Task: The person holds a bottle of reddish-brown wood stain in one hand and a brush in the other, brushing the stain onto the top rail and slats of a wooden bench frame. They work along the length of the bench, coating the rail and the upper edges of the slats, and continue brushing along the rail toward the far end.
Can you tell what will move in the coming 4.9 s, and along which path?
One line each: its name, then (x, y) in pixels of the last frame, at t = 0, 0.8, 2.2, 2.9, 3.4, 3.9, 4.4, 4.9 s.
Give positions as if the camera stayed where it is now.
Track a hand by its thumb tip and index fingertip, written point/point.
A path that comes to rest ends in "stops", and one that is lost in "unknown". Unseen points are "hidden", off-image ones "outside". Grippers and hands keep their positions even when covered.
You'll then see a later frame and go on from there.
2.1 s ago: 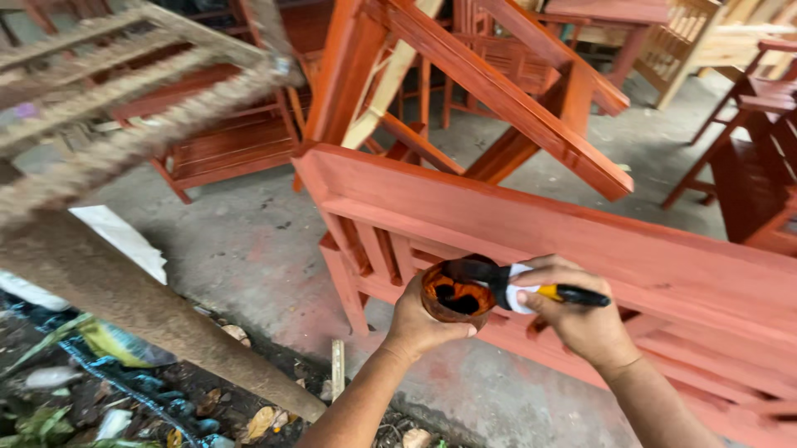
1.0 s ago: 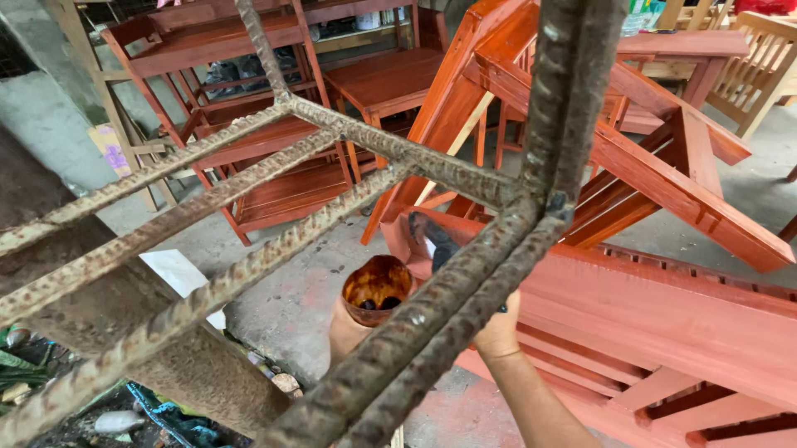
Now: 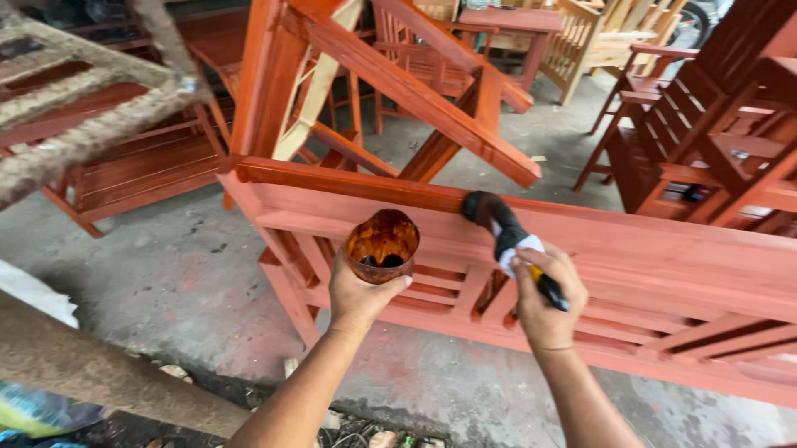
cut plastic bottle of wood stain: (381, 248) (424, 255) (241, 250) (300, 242) (430, 261) (421, 267) (333, 254) (329, 248)
paintbrush with black and yellow handle: (516, 250) (731, 300) (311, 212) (387, 238) (642, 291) (655, 302) (535, 281) (422, 264)
left hand: (407, 277)/(365, 240) (450, 287)/(412, 245) (273, 269)/(242, 248) (328, 265)/(284, 238) (454, 292)/(407, 254) (445, 295)/(399, 261) (358, 279)/(318, 253) (354, 274)/(311, 248)
right hand: (517, 262)/(524, 255) (721, 291)/(728, 297) (312, 227)/(309, 218) (388, 251)/(388, 245) (640, 300)/(648, 296) (652, 295)/(655, 301) (522, 294)/(521, 286) (414, 279)/(410, 270)

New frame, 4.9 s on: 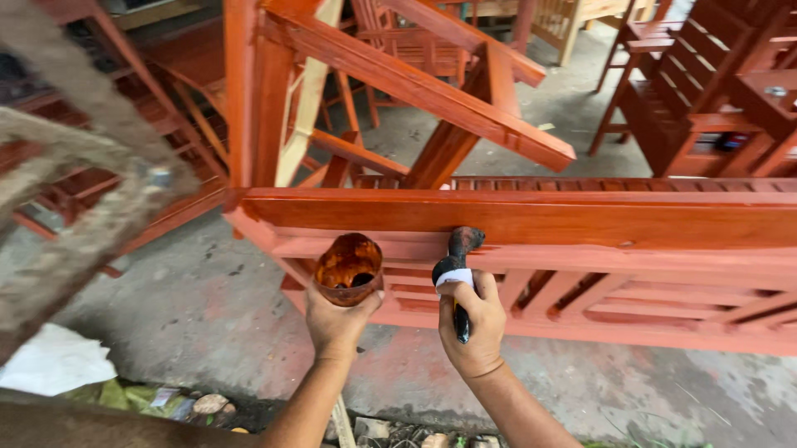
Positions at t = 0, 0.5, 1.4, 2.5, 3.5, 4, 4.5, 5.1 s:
cut plastic bottle of wood stain: (347, 270) (265, 295) (210, 285) hidden (260, 288) (259, 301) (218, 294) (232, 282)
paintbrush with black and yellow handle: (456, 279) (342, 270) (309, 294) (310, 278) (367, 255) (365, 273) (307, 237) (384, 252)
left hand: (380, 294)/(327, 273) (301, 308)/(248, 295) (279, 320)/(238, 301) (257, 329)/(227, 311) (299, 292)/(247, 282) (296, 308)/(272, 298) (259, 300)/(205, 292) (261, 293)/(232, 269)
right hand: (449, 295)/(444, 288) (340, 286)/(334, 282) (268, 283)/(272, 266) (301, 276)/(289, 265) (376, 268)/(365, 264) (372, 291)/(358, 287) (309, 269)/(301, 261) (277, 255)/(268, 244)

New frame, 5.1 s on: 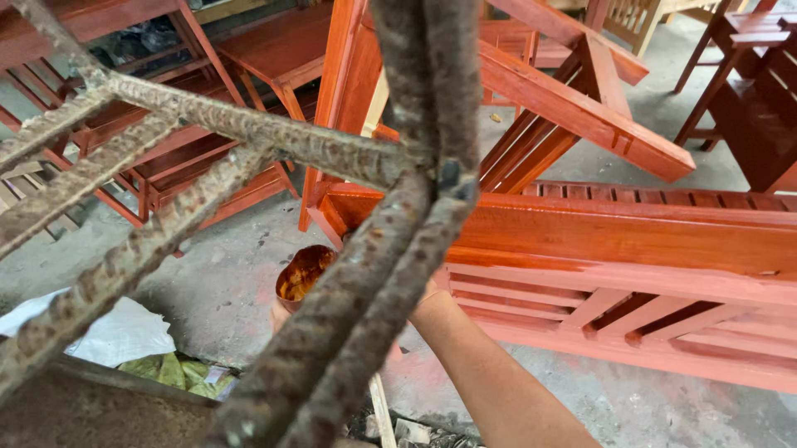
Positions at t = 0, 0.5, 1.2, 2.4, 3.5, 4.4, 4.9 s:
cut plastic bottle of wood stain: (305, 277) (411, 276) (521, 263) (521, 248) (540, 264) (508, 239) (724, 269)
paintbrush with black and yellow handle: (471, 260) (553, 281) outside outside outside (690, 292) outside
left hand: (333, 292)/(305, 265) (451, 298)/(391, 274) (567, 295)/(486, 260) (567, 284)/(488, 245) (588, 301)/(504, 260) (544, 280)/(482, 227) (757, 324)/(690, 242)
right hand: (356, 254)/(349, 243) (561, 301)/(557, 295) outside outside outside (682, 290)/(701, 293) outside

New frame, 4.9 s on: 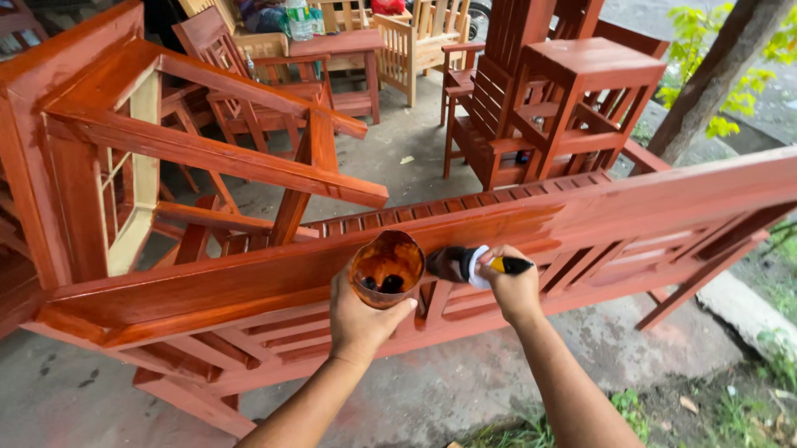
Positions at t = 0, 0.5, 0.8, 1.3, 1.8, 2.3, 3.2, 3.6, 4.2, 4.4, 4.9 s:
cut plastic bottle of wood stain: (386, 270) (462, 241) (486, 243) (437, 258) (468, 256) (479, 259) (501, 254) (508, 254) (497, 249) (511, 245) (508, 247)
paintbrush with black and yellow handle: (478, 265) (633, 211) (730, 199) (541, 249) (662, 228) (658, 231) (692, 230) (634, 243) (594, 255) (642, 241) (692, 229)
left hand: (410, 299)/(365, 258) (488, 271)/(440, 231) (515, 271)/(468, 232) (465, 283)/(415, 252) (494, 281)/(448, 249) (506, 284)/(460, 251) (526, 280)/(480, 245) (533, 281)/(487, 243) (525, 275)/(477, 239) (537, 272)/(490, 233) (534, 275)/(486, 234)
right hand: (476, 266)/(482, 262) (640, 212)/(650, 208) (726, 193)/(744, 190) (535, 259)/(542, 259) (663, 231)/(672, 232) (650, 234)/(659, 234) (692, 233)/(704, 232) (626, 242)/(634, 242) (594, 254)/(601, 254) (642, 241)/(653, 237) (697, 219)/(719, 223)

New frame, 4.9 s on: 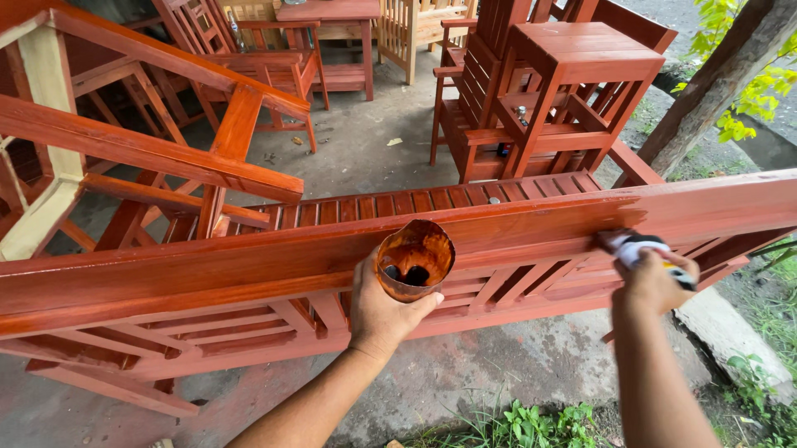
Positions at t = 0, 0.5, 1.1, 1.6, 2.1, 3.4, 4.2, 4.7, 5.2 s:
cut plastic bottle of wood stain: (413, 261) (385, 254) (355, 256) (286, 274) (289, 267) (293, 266) (129, 338) (2, 360) outside
paintbrush with black and yellow handle: (641, 254) (462, 287) (606, 262) (437, 273) (505, 217) (589, 215) (236, 238) (64, 258) outside
left hand: (438, 296)/(391, 244) (411, 289)/(364, 244) (384, 286)/(335, 244) (319, 302)/(259, 266) (322, 295)/(266, 260) (329, 295)/(272, 258) (177, 360)/(98, 344) (62, 376)/outside outside
right hand: (648, 243)/(671, 249) (460, 291)/(468, 292) (609, 255)/(623, 259) (434, 275)/(441, 279) (503, 214)/(512, 212) (593, 208)/(609, 209) (237, 238)/(244, 234) (61, 257)/(71, 253) outside

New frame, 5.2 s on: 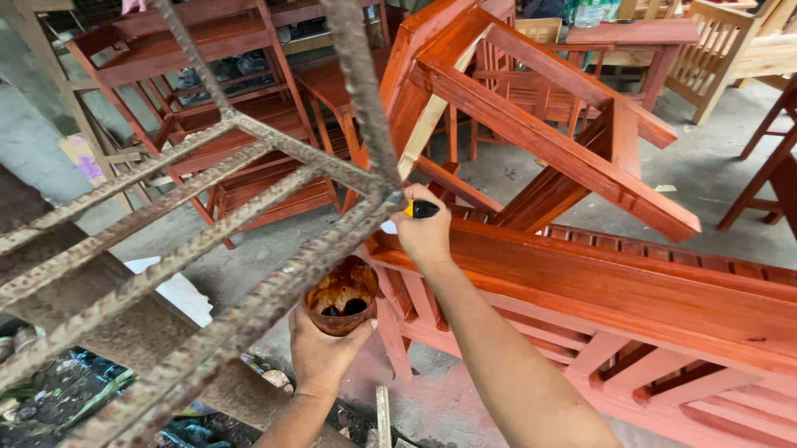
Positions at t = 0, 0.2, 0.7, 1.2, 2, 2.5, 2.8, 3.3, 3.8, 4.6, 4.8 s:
cut plastic bottle of wood stain: (340, 296) (331, 301) (327, 294) (315, 287) (449, 294) (598, 307) (524, 298) (468, 283) (479, 284) (455, 284) (441, 285)
paintbrush with black and yellow handle: (401, 215) (377, 235) (376, 265) (373, 202) (511, 216) (743, 255) (643, 221) (586, 214) (618, 228) (600, 243) (612, 246)
left hand: (372, 322)/(310, 291) (359, 322)/(334, 312) (362, 318)/(347, 291) (361, 302)/(348, 272) (481, 327)/(425, 291) (635, 351)/(564, 289) (558, 337)/(498, 287) (499, 321)/(445, 275) (507, 327)/(454, 273) (482, 322)/(432, 272) (469, 324)/(422, 278)
right hand: (389, 206)/(394, 199) (368, 238)/(368, 230) (371, 269)/(366, 264) (368, 194)/(374, 190) (512, 204)/(522, 201) (749, 248)/(767, 243) (647, 237)/(651, 228) (582, 230)/(581, 220) (624, 239)/(621, 228) (603, 240)/(616, 231) (612, 247)/(626, 237)

